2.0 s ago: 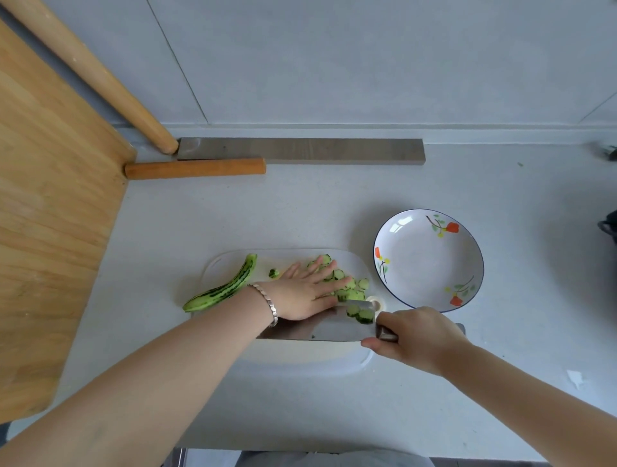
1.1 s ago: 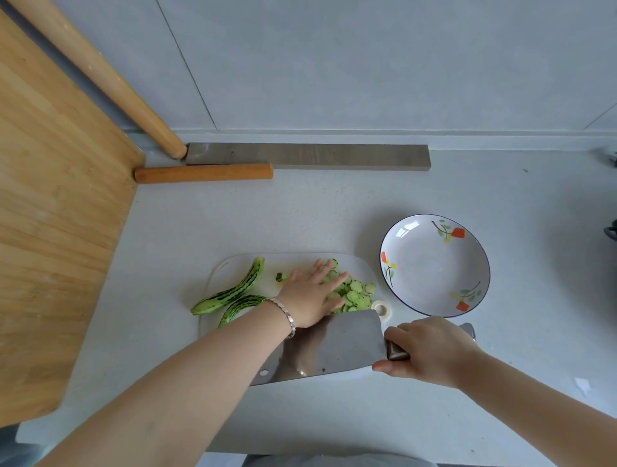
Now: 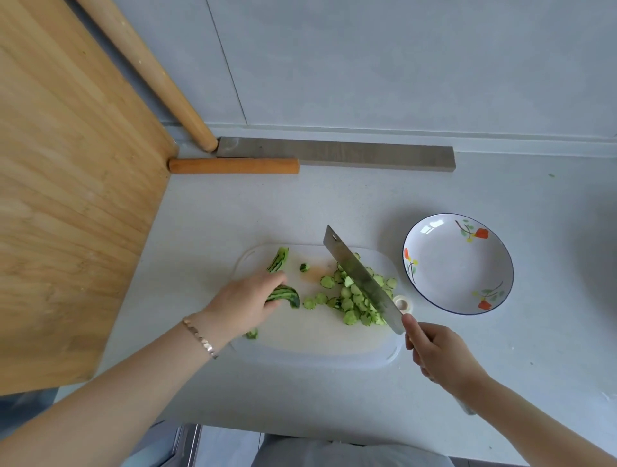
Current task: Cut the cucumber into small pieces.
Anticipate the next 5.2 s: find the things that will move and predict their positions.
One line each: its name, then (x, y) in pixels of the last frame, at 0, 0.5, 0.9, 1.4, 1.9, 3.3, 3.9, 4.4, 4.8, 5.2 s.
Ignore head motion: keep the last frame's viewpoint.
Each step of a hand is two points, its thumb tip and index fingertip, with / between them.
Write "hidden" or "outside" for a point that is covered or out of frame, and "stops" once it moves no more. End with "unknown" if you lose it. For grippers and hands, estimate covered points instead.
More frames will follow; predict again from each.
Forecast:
steel cleaver: (374, 292) (347, 329) (359, 320) (343, 332) (340, 333) (370, 258) (371, 283) (338, 328) (341, 333) (339, 333)
curved striped cucumber: (262, 297) (256, 348) (268, 344) (268, 343) (267, 344) (267, 347) (268, 334) (280, 333) stops
left hand: (278, 295)/(283, 280) (283, 366)/(277, 344) (293, 377)/(289, 349) (300, 386)/(292, 365) (302, 365)/(293, 349) (290, 262)/(291, 260) (301, 350)/(287, 339) (307, 367)/(308, 354) (310, 359)/(312, 347) (312, 359)/(314, 346)
right hand: (401, 315)/(414, 353) (372, 340)/(390, 377) (383, 331)/(403, 367) (376, 340)/(413, 360) (367, 346)/(392, 376) (398, 284)/(427, 311) (396, 303)/(412, 337) (368, 339)/(403, 366) (370, 346)/(403, 371) (368, 350)/(408, 370)

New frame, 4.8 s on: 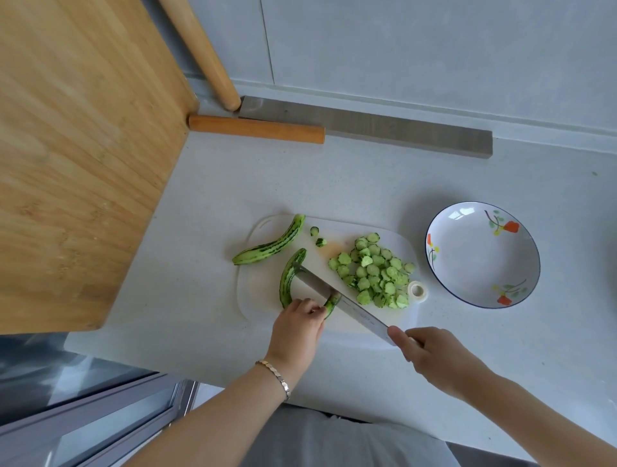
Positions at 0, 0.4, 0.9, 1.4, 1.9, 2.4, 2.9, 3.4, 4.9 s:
steel cleaver: (357, 311) (355, 311) (369, 306) (357, 315) (360, 317) (362, 318) (353, 319) (364, 312) (356, 316)
right hand: (386, 327)/(417, 355) (383, 331)/(423, 356) (395, 326)/(416, 361) (384, 334)/(418, 363) (389, 338)/(419, 367) (388, 341)/(416, 369) (381, 342)/(415, 371) (392, 331)/(422, 360) (387, 341)/(425, 367)

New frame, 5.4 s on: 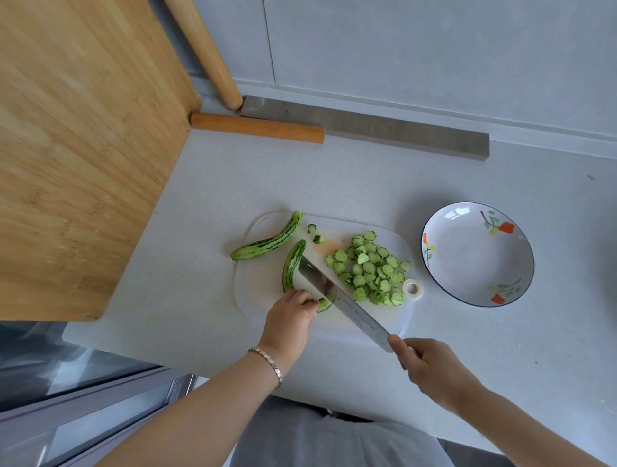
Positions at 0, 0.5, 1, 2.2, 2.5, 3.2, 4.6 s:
steel cleaver: (357, 314) (352, 316) (351, 315) (360, 305) (353, 305) (357, 306) (345, 308)
left hand: (308, 328)/(314, 316) (309, 325)/(317, 314) (300, 330)/(312, 316) (295, 329)/(308, 317) (293, 330)/(306, 319) (297, 328)/(309, 318) (299, 328)/(312, 317)
right hand: (385, 338)/(412, 366) (377, 338)/(409, 365) (380, 338)/(410, 366) (391, 322)/(422, 350) (384, 327)/(422, 350) (385, 328)/(418, 356) (369, 330)/(400, 359)

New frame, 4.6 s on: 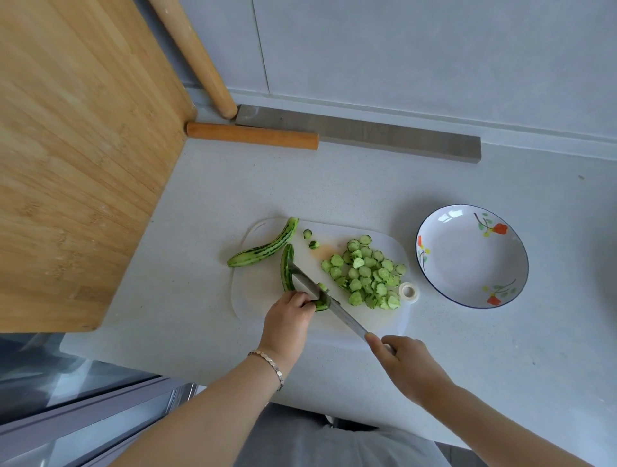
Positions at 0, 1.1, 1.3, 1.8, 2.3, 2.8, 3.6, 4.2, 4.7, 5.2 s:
steel cleaver: (341, 312) (376, 307) (385, 301) (387, 299) (394, 306) (378, 282) (366, 299) (350, 305) (343, 307) (342, 309)
curved striped cucumber: (290, 288) (286, 259) (286, 259) (286, 259) (286, 259) (287, 288) (286, 292) (285, 292) (287, 285) (286, 286)
pile of cucumber slices: (365, 272) (372, 267) (372, 265) (371, 261) (365, 267) (365, 267) (374, 270) (364, 270) stops
left hand: (296, 333)/(308, 322) (349, 292)/(358, 263) (355, 299)/(362, 262) (372, 277)/(365, 232) (333, 230)/(333, 215) (298, 329)/(297, 313) (303, 332)/(309, 315) (296, 335)/(306, 324) (286, 331)/(303, 321) (291, 329)/(307, 317)
right hand: (365, 334)/(396, 362) (388, 319)/(412, 326) (398, 320)/(421, 317) (423, 316)/(444, 323) (422, 313)/(445, 320) (400, 310)/(417, 343) (387, 319)/(403, 358) (376, 322)/(406, 352) (374, 326)/(416, 348) (371, 330)/(408, 353)

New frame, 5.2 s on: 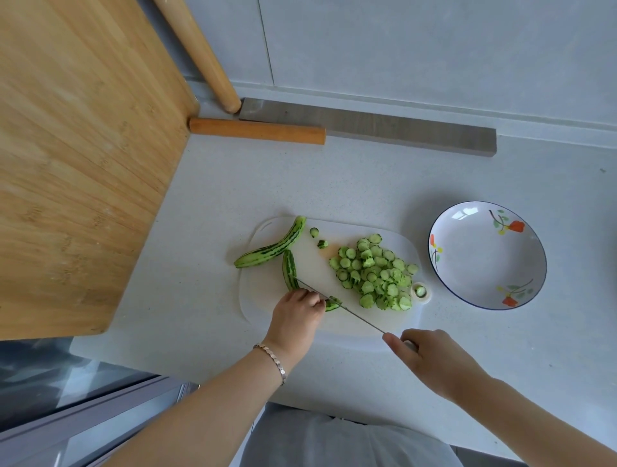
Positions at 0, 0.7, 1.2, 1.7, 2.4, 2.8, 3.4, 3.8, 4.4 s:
steel cleaver: (353, 313) (364, 311) (352, 310) (357, 310) (353, 308) (349, 311) (353, 315) (360, 302) (347, 301)
curved striped cucumber: (294, 287) (294, 288) (293, 288) (294, 287) (294, 287) (293, 287) (293, 285) (290, 301) (293, 293)
left hand: (300, 331)/(317, 319) (295, 336)/(313, 325) (295, 338)/(311, 327) (297, 339)/(312, 326) (296, 337)/(313, 324) (296, 338)/(313, 326) (315, 335)/(310, 320) (304, 326)/(310, 310) (302, 333)/(315, 319)
right hand: (384, 334)/(422, 359) (393, 331)/(421, 364) (384, 333)/(423, 358) (386, 330)/(414, 360) (384, 330)/(419, 357) (378, 336)/(411, 364) (385, 341)/(420, 370) (381, 320)/(399, 356) (368, 320)/(399, 350)

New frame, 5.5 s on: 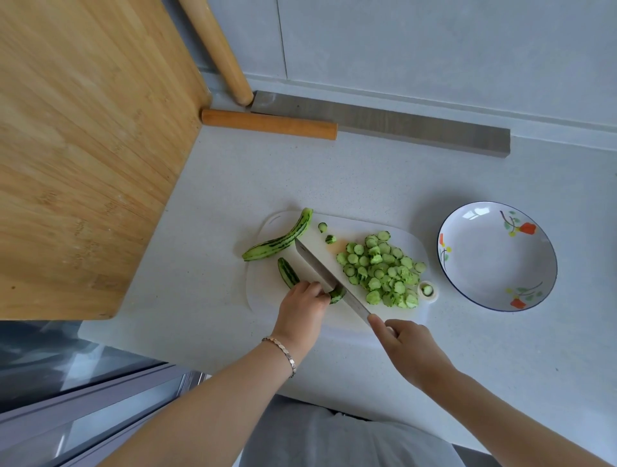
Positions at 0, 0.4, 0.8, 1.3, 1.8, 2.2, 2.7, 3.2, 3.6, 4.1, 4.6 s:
curved striped cucumber: (297, 287) (297, 286) (296, 285) (296, 285) (296, 289) (302, 287) (302, 287) (300, 287) (301, 287) (301, 287) (310, 289)
left hand: (303, 329)/(316, 319) (304, 331)/(318, 318) (303, 333)/(315, 321) (304, 329)/(316, 320) (299, 317)/(311, 305) (304, 324)/(319, 313) (301, 323)/(319, 311) (304, 317)/(320, 308) (300, 322)/(316, 312) (305, 311)/(312, 305) (314, 317)/(320, 314)
right hand: (369, 315)/(399, 345) (374, 315)/(395, 347) (365, 315)/(396, 344) (366, 315)/(393, 347) (374, 311)/(397, 344) (373, 313)/(399, 343) (374, 312)/(403, 344) (367, 314)/(395, 343) (368, 312)/(392, 344) (366, 310)/(389, 341) (382, 307)/(404, 340)

